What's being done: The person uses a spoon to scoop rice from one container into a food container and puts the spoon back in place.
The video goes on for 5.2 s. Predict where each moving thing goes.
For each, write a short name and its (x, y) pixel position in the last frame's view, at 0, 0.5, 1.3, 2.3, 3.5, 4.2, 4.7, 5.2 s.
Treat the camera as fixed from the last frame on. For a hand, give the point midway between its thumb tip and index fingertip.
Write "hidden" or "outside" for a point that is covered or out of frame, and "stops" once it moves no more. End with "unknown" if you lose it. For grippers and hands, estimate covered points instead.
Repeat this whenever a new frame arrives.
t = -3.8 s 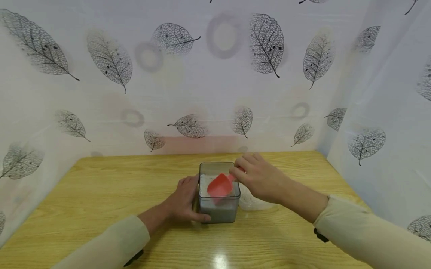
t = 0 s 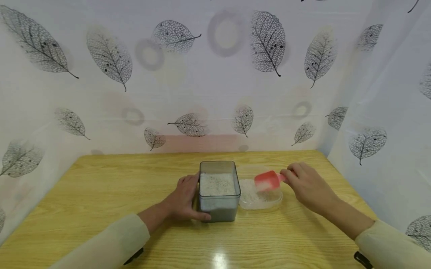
red plastic scoop: (270, 180) (258, 180) (267, 165) (221, 178) (215, 184) (216, 181) (219, 179) (222, 177)
right hand: (283, 178) (271, 179) (280, 159) (228, 168) (222, 178) (225, 176) (230, 176) (235, 174)

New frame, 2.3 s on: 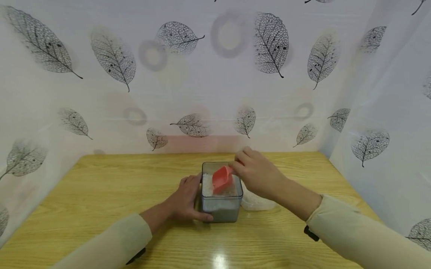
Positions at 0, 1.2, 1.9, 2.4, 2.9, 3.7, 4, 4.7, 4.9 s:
red plastic scoop: (224, 179) (217, 185) (219, 182) (221, 180) (224, 178) (251, 162) (262, 167) (269, 176) (269, 175)
right hand: (231, 169) (225, 179) (228, 176) (232, 177) (238, 175) (265, 163) (274, 167) (279, 175) (280, 174)

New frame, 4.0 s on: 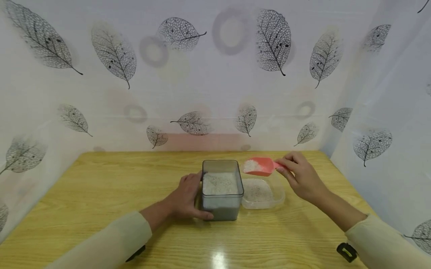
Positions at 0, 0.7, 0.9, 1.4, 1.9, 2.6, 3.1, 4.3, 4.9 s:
red plastic scoop: (263, 166) (270, 175) (270, 174) (271, 165) (250, 163) (232, 182) (226, 187) (222, 177) (233, 169)
right hand: (275, 166) (281, 174) (281, 173) (285, 163) (266, 161) (237, 175) (233, 184) (236, 175) (248, 168)

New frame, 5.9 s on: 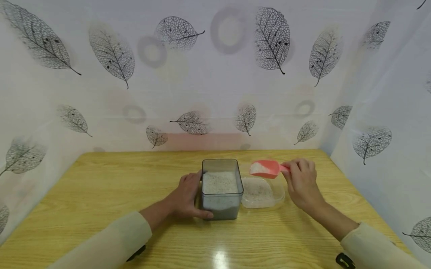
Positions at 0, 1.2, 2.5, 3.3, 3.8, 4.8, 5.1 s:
red plastic scoop: (269, 169) (271, 174) (233, 172) (231, 188) (230, 191) stops
right hand: (282, 168) (284, 175) (232, 157) (228, 177) (230, 185) (230, 182) (229, 177)

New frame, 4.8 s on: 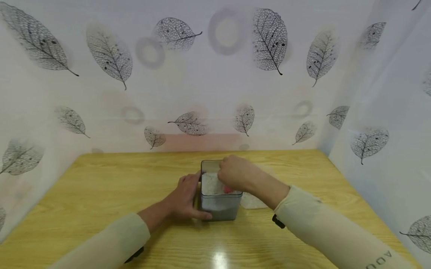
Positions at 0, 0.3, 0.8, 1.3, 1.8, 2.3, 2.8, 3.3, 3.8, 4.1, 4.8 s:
red plastic scoop: (228, 190) (226, 189) (224, 187) (225, 185) (226, 183) (228, 182) (227, 181) (227, 175) (236, 167) (250, 159) (269, 174)
right hand: (228, 182) (227, 178) (225, 176) (224, 175) (229, 173) (234, 176) (236, 175) (241, 173) (253, 165) (266, 160) (283, 175)

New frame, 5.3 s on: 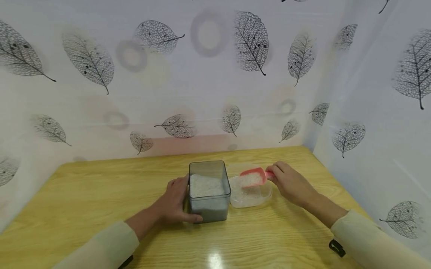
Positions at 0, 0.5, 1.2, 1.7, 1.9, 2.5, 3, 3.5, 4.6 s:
red plastic scoop: (256, 177) (252, 179) (252, 175) (252, 154) (239, 156) (217, 180) (206, 187) (206, 188) (208, 182)
right hand: (267, 176) (263, 179) (263, 174) (266, 156) (253, 156) (224, 172) (214, 187) (214, 187) (220, 179)

